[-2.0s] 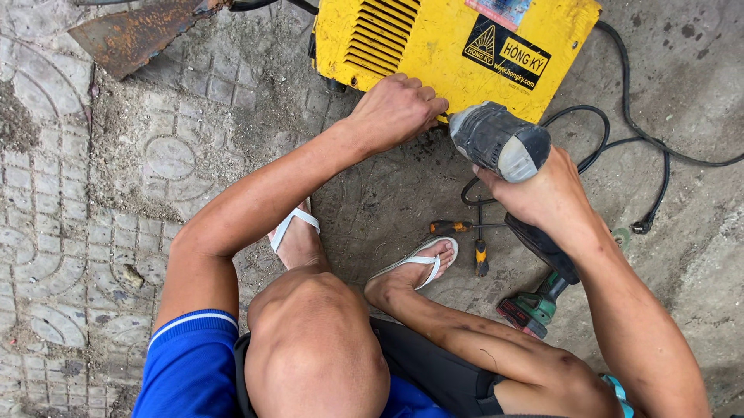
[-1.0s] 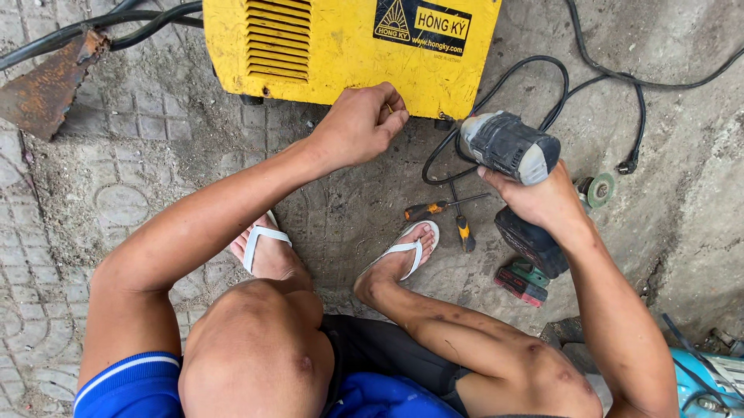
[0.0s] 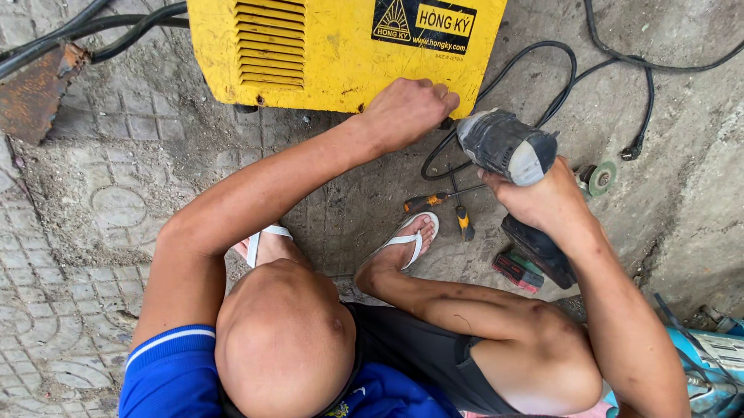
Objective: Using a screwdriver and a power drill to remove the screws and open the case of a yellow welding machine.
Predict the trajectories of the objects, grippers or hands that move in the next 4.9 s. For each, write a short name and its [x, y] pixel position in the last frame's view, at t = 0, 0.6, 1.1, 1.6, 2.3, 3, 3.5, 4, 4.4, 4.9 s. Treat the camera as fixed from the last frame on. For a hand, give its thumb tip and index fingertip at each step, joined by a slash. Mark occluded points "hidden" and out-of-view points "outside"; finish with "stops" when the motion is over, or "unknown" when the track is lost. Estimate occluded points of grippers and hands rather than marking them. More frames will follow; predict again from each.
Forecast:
grey and black cordless power drill: [515, 163] [514, 165] [510, 167] [514, 166] [518, 164] [573, 82] [591, 66] [613, 49] [619, 54] [625, 55]
left hand: [430, 117]/[444, 110] [428, 115]/[442, 109] [433, 117]/[442, 111] [436, 115]/[442, 111] [440, 127]/[446, 117] [442, 121]/[438, 124] [434, 122]/[435, 120] [431, 126]/[429, 128] [450, 136]/[444, 125] [508, 29]/outside
right hand: [487, 179]/[489, 145] [488, 181]/[489, 152] [488, 184]/[502, 170] [488, 179]/[489, 149] [482, 182]/[509, 165] [537, 69]/[545, 99] [543, 62]/[543, 33] [552, 51]/[585, 75] [553, 50]/[586, 68] [558, 43]/[576, 59]

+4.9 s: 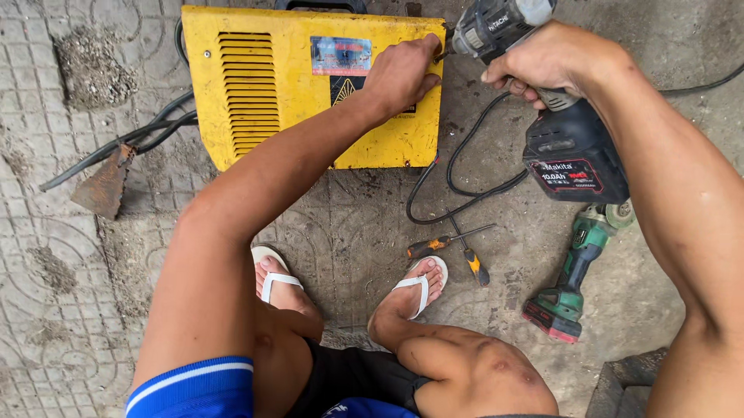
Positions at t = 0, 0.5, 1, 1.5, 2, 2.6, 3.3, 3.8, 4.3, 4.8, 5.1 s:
grey and black cordless power drill: [544, 84] [551, 82] [551, 76] [529, 103] [563, 157] [521, 211] [473, 222] [470, 222] [455, 227] [466, 226] [474, 213]
left hand: [445, 82]/[441, 53] [451, 76]/[447, 41] [450, 75]/[447, 52] [437, 62]/[438, 54] unknown
right hand: [485, 85]/[502, 94] [480, 76]/[494, 85] [483, 77]/[503, 84] [478, 106]/[492, 85] [524, 149]/[539, 152] [488, 209]/[497, 192] [453, 237]/[461, 231] [446, 245]/[466, 238] [433, 247]/[456, 223] [451, 245]/[467, 219] [449, 246]/[480, 214]

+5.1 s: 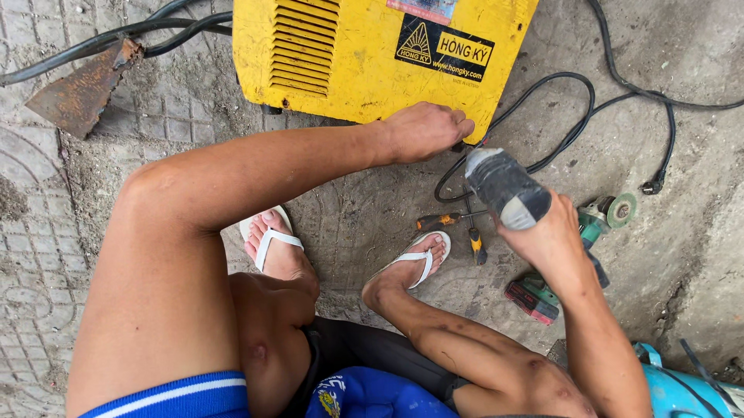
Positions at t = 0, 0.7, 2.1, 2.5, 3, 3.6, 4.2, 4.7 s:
grey and black cordless power drill: [516, 200] [514, 195] [525, 183] [525, 182] [524, 187] [494, 128] outside outside
left hand: [457, 134]/[467, 135] [453, 143]/[467, 130] [449, 135]/[463, 131] [451, 137]/[465, 129] [452, 139]/[466, 132] [358, 56]/[370, 55] outside outside
right hand: [486, 230]/[518, 201] [495, 225]/[520, 201] [501, 201]/[512, 181] [498, 200]/[517, 186] [497, 205]/[516, 180] [458, 149]/[464, 95] outside outside

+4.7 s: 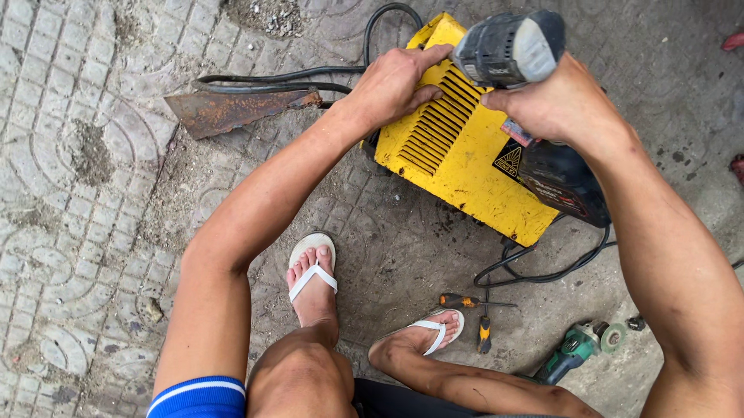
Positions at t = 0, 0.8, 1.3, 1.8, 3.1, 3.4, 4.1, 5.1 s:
grey and black cordless power drill: [530, 102] [542, 96] [544, 95] [546, 100] [594, 239] [581, 230] [573, 236] [573, 236]
left hand: [445, 97]/[461, 45] [443, 100]/[451, 33] [444, 100]/[449, 45] [448, 91]/[449, 50] [474, 56]/[448, 69] [483, 36]/[479, 49] [457, 227]/[442, 246] [510, 229]/[513, 222]
right hand: [491, 105]/[491, 85] [490, 92]/[506, 102] [494, 95]/[493, 77] [498, 101]/[497, 85] [585, 218]/[593, 228] [571, 211]/[597, 214] [499, 243]/[506, 239] [484, 322]/[495, 328]

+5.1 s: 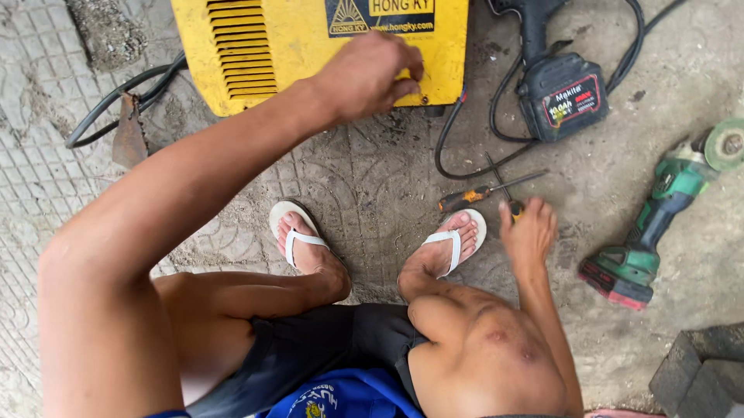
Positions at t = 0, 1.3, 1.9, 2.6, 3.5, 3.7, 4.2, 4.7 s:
grey and black cordless power drill: [542, 52] [542, 52] [542, 52] [542, 52] [542, 52] [542, 52] [542, 52] [540, 33]
orange and black screwdriver: [509, 200] [454, 168] [452, 161] [438, 161] [575, 185] stops
orange and black screwdriver: [485, 193] [485, 193] [485, 193] [485, 193] [485, 193] [470, 189] [382, 161] [351, 164]
left hand: [417, 93]/[420, 82] [393, 114]/[375, 88] [393, 120]/[377, 90] [393, 113]/[378, 92] [430, 106]/[422, 99] [408, 106]/[410, 105] [377, 195]/[362, 194] [354, 186]/[346, 217]
right hand: [504, 206]/[526, 207] [459, 195]/[465, 192] [457, 185]/[460, 175] [449, 186]/[442, 200] [485, 196]/[479, 211] [477, 192]/[469, 201] [418, 150]/[418, 167] [500, 44]/outside

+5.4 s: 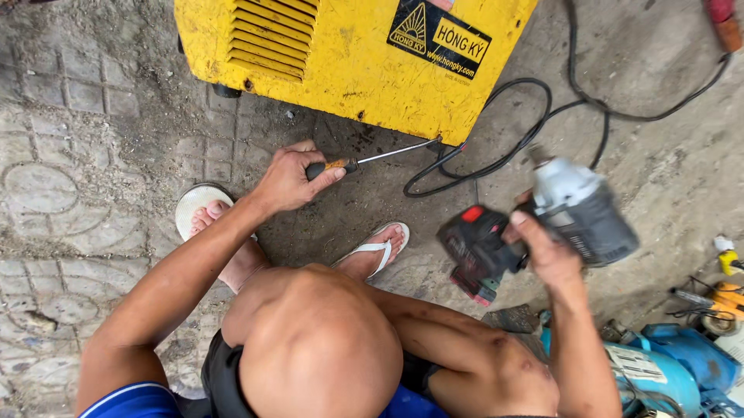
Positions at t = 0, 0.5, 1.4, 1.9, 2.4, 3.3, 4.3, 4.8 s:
grey and black cordless power drill: [549, 226] [513, 228] [513, 223] [513, 222] [518, 217] stops
orange and black screwdriver: [358, 163] [357, 163] [357, 162] [356, 161] [362, 164] [372, 151] [359, 170] [358, 156]
left hand: [342, 178]/[319, 182] [345, 175]/[323, 181] [349, 174]/[326, 182] [350, 175]/[326, 182] [356, 176]/[335, 184] [368, 160]/[354, 162] [350, 183]/[326, 197] [349, 165]/[326, 178]
right hand: [512, 219]/[504, 220] [480, 218]/[479, 252] [486, 219]/[480, 219] [484, 215]/[487, 248] [490, 214]/[499, 249] [474, 196]/[493, 185] stops

